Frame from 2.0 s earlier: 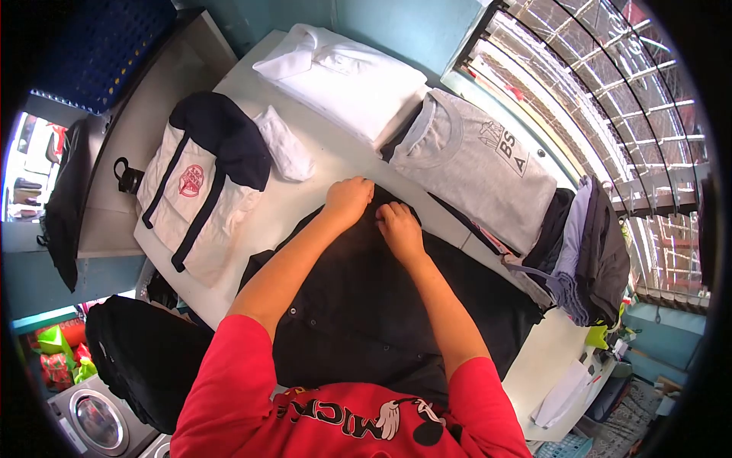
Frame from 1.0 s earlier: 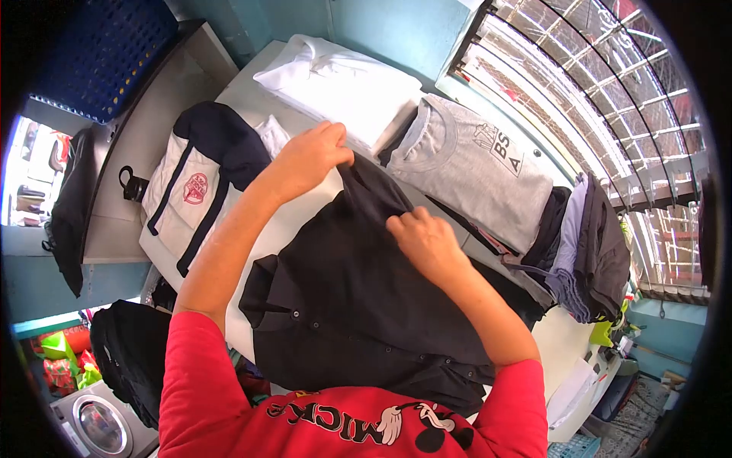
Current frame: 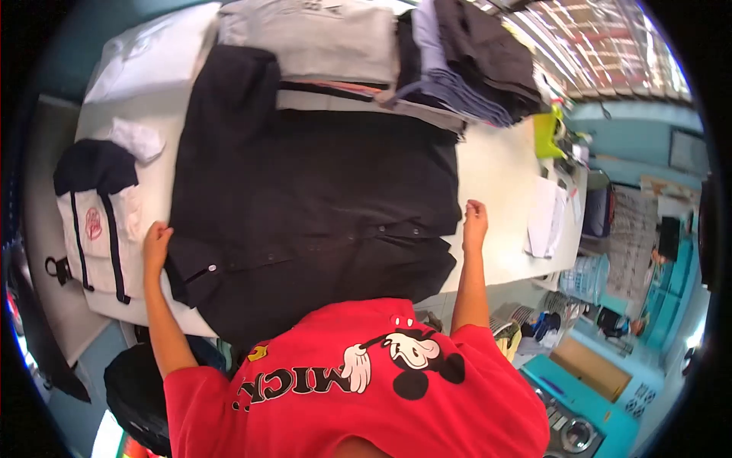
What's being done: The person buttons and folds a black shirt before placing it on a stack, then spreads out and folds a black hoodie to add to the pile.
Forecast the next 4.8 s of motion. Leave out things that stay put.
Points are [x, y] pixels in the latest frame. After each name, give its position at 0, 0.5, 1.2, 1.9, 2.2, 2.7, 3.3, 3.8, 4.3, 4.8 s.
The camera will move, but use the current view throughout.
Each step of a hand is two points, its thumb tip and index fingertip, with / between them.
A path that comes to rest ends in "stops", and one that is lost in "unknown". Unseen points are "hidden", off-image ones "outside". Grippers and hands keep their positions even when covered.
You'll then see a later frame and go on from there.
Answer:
black button-up shirt: [315, 212] [324, 217] [332, 236] [311, 219] [301, 222] [299, 234] [273, 250] [281, 228] [277, 227] [283, 219]
left hand: [171, 230]/[167, 230] [164, 234]/[153, 222] [216, 325]/[212, 316] [184, 253]/[174, 243] [178, 254]/[173, 249] [154, 272]/[154, 274] [215, 321]/[202, 316] [209, 325]/[220, 314] [225, 306]/[230, 302] [233, 323]/[229, 321]
right hand: [468, 203]/[468, 200] [465, 220]/[476, 217] [476, 294]/[476, 284] [445, 199]/[451, 195] [461, 191]/[463, 187] [469, 189]/[472, 184] [179, 306]/[176, 291] [190, 268]/[192, 255] [191, 267]/[191, 259] [195, 247]/[196, 237]

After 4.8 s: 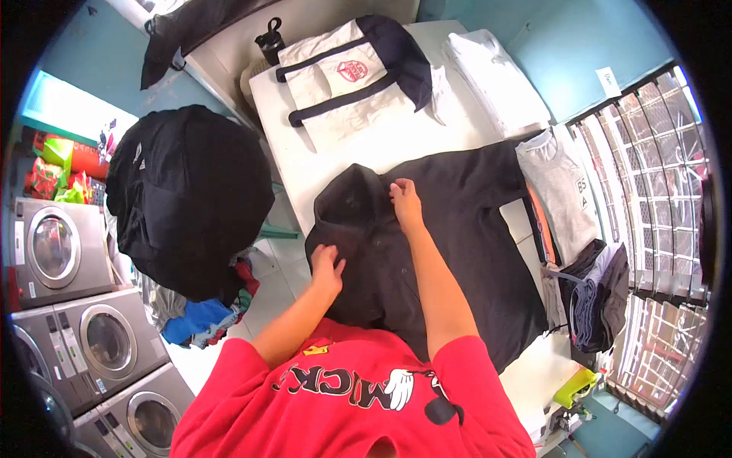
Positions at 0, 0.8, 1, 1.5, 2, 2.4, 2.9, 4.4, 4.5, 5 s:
black button-up shirt: [446, 252] [441, 284] [442, 285] [445, 288] [444, 287] [446, 288] [446, 288] [484, 257] [465, 257] [445, 269]
left hand: [338, 247]/[330, 241] [376, 176]/[374, 168] [382, 171]/[380, 163] [378, 180]/[386, 179] [378, 175]/[384, 175] [376, 176]/[384, 176] [383, 175]/[393, 173] [343, 177]/[352, 176] [332, 196]/[339, 194] [316, 203]/[318, 194]
right hand: [395, 187]/[398, 184] [502, 371]/[503, 376] [503, 362]/[509, 370] [513, 364]/[510, 363] [512, 364]/[511, 355] [510, 369]/[511, 359] [507, 374]/[502, 368] [505, 389]/[510, 390] [489, 387]/[494, 387] [488, 393]/[494, 390]

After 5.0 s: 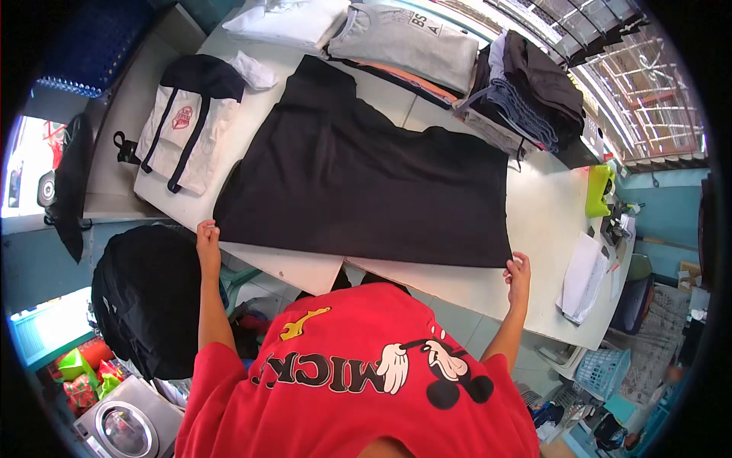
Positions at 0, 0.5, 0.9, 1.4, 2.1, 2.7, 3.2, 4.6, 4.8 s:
black button-up shirt: [366, 189] [354, 193] [354, 193] [357, 177] [352, 192] [365, 185] [362, 182] [353, 223] [352, 222]
left hand: [218, 229]/[214, 222] [227, 247]/[221, 238] [272, 194]/[272, 183] [246, 171]/[272, 190] [245, 156]/[245, 156] [279, 112]/[276, 113] [257, 115]/[253, 110] [249, 211]/[246, 214] [246, 208]/[243, 208]
right hand: [507, 261]/[512, 253] [510, 270]/[514, 263] [376, 147]/[385, 142] [286, 186]/[287, 178] [445, 151]/[442, 138] [472, 148]/[474, 143] [518, 178]/[519, 170] [332, 208]/[334, 199] [335, 224]/[327, 209]

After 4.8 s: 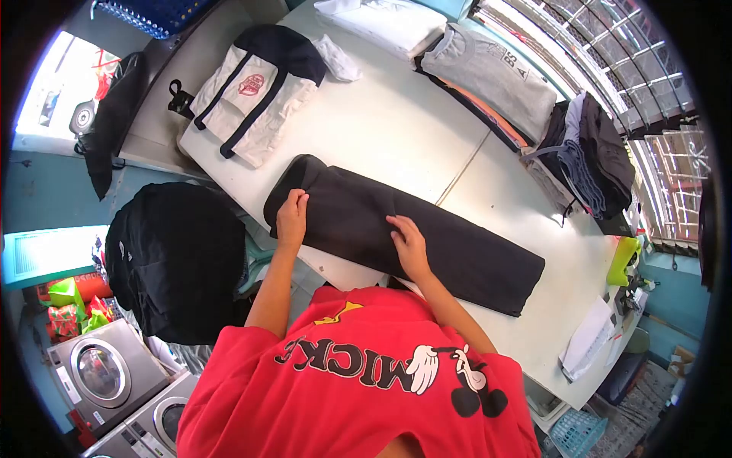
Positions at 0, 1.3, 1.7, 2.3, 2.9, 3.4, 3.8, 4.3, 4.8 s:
black button-up shirt: [406, 237] [430, 243] [407, 234] [481, 248] [434, 228] [429, 228] [433, 221] [439, 211] [407, 168]
left hand: [307, 196]/[303, 195] [323, 181]/[314, 171] [318, 209]/[313, 198] [357, 203]/[364, 200] [362, 192]/[384, 205] [375, 207]/[368, 194] unknown
right hand: [393, 235]/[390, 220] [523, 298]/[537, 299] [520, 290]/[521, 290] [605, 278]/[603, 260] [383, 239]/[383, 220] [501, 240]/[508, 239] unknown

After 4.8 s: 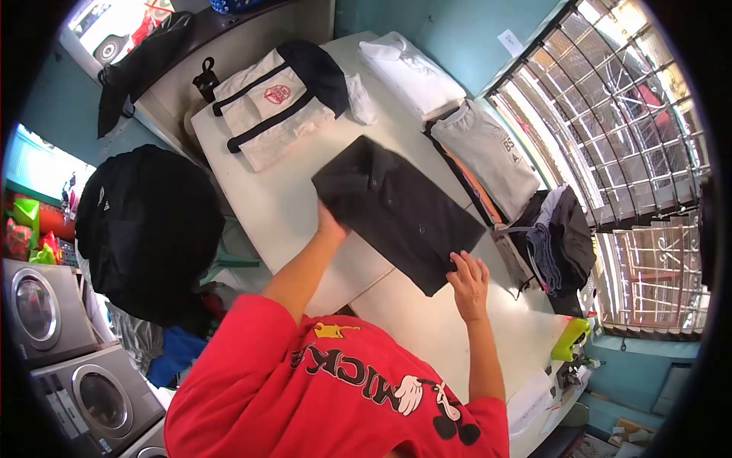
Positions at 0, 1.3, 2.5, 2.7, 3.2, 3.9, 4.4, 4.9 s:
black button-up shirt: [398, 214] [506, 138] [493, 154] [502, 151] [500, 153] [491, 149] stops
left hand: [323, 184]/[350, 179] [459, 90]/[451, 77] [472, 117]/[459, 112] [492, 111]/[481, 102] [488, 121]/[484, 99] [432, 154]/[440, 144] [199, 283]/[201, 275] [137, 321]/[134, 314]
right hand: [454, 281]/[452, 278] [536, 205]/[541, 198] [511, 183]/[524, 180] [515, 183]/[529, 183] [515, 173]/[532, 169] [559, 171]/[538, 149] unknown

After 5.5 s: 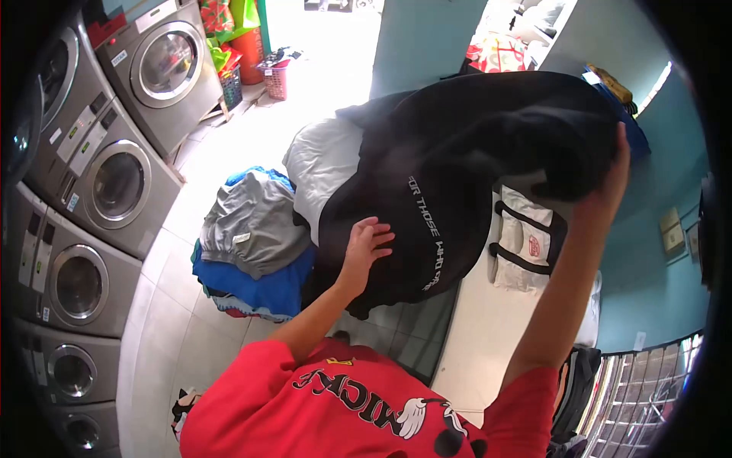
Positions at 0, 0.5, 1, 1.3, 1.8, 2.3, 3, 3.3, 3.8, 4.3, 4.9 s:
black hoodie: [457, 172] [469, 175] [500, 172] [525, 196] [519, 327] [469, 404] [465, 404] [516, 418] [479, 407] [471, 407] [488, 417]
left hand: [372, 228]/[379, 221] [356, 115]/[373, 108] [478, 69]/[480, 58] unknown
right hand: [609, 130]/[583, 115] [623, 108]/[597, 98] [671, 207]/[673, 189] [672, 239]/[670, 230] [603, 403]/[610, 394] [511, 457]/[518, 451] [501, 434]/[510, 427] outside [508, 444]/[508, 441] [521, 427]/[514, 427] [556, 435]/[551, 430]

